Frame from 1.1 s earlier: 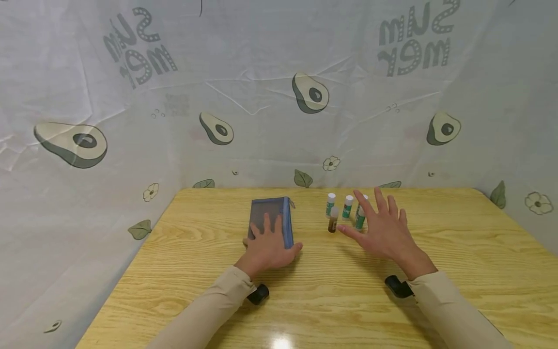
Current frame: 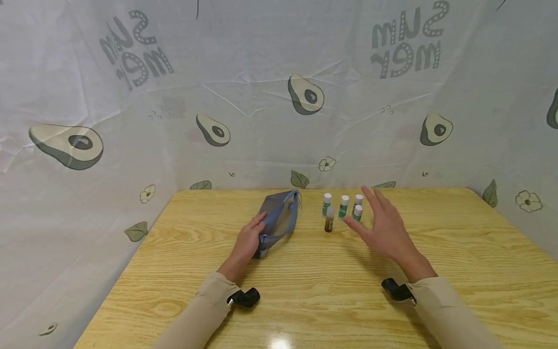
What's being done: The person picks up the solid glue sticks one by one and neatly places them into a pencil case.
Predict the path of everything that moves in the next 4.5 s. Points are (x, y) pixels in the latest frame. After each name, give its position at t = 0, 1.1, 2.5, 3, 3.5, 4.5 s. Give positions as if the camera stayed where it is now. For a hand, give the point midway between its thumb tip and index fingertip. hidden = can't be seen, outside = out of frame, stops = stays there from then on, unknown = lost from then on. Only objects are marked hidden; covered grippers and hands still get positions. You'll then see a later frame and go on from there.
green and white glue stick: (357, 215) (357, 215) (355, 218) (355, 219) (357, 214) (354, 181)
right hand: (359, 202) (370, 199) (361, 218) (360, 217) (363, 210) (361, 178)

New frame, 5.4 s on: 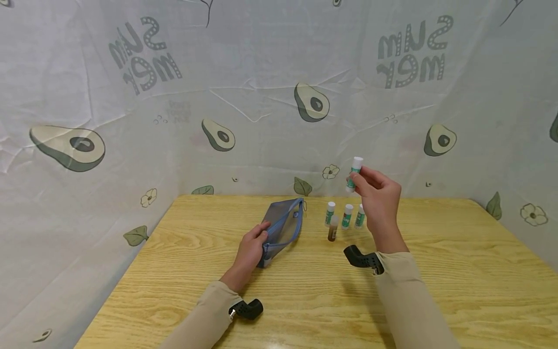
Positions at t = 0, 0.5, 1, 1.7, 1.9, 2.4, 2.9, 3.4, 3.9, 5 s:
green and white glue stick: (354, 174) (349, 177) (342, 179) (322, 184) (314, 183) (299, 182) (297, 184) (296, 196) (296, 213) (282, 222)
right hand: (360, 169) (355, 172) (347, 175) (327, 181) (321, 180) (305, 178) (302, 181) (302, 193) (302, 210) (304, 209)

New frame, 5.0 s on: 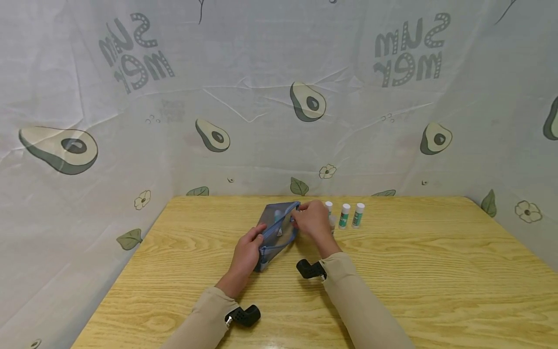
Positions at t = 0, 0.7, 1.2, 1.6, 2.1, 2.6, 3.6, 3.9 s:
right hand: (301, 209) (302, 195) (302, 185) (300, 187) (296, 187) (296, 183) (336, 195) (341, 195)

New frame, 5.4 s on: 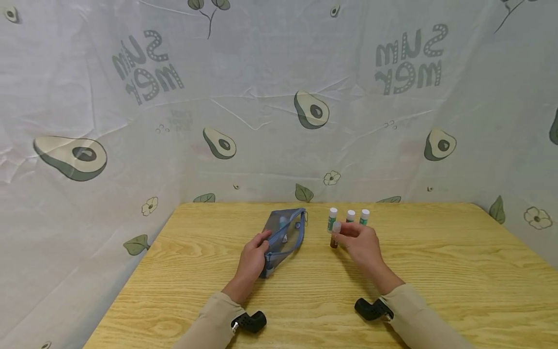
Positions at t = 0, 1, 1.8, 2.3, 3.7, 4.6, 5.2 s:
brown glue stick with pale cap: (335, 235) (332, 224) (319, 204) (314, 196) (303, 210) (297, 220) (298, 224)
right hand: (340, 230) (338, 217) (325, 194) (320, 188) (310, 203) (303, 214) (304, 218)

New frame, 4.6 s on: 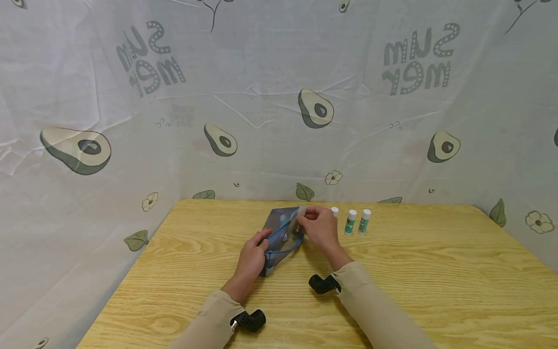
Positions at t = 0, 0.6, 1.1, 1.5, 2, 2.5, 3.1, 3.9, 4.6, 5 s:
brown glue stick with pale cap: (299, 220) (300, 223) (300, 226) (291, 234) stops
right hand: (305, 214) (306, 218) (307, 220) (308, 219) (308, 218) (308, 217) (311, 207) (310, 196) (319, 193) (334, 189)

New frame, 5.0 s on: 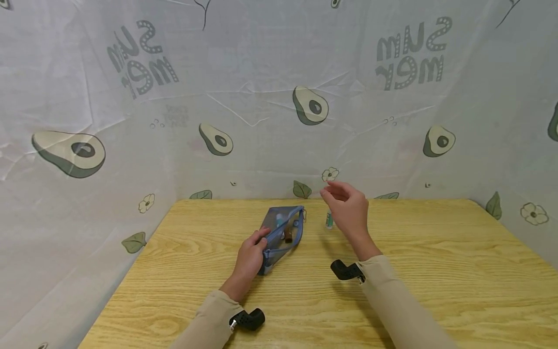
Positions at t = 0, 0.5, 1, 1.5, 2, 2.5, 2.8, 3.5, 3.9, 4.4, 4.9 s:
green and white glue stick: (361, 219) (361, 219) (361, 219) (361, 219) (361, 218) (361, 217) (361, 218) (364, 213) (366, 206) (364, 197) (360, 188)
right hand: (330, 186) (363, 187) (375, 190) (370, 200) (367, 209) (366, 213) (367, 213) (369, 209) (371, 202) (370, 192) (367, 181)

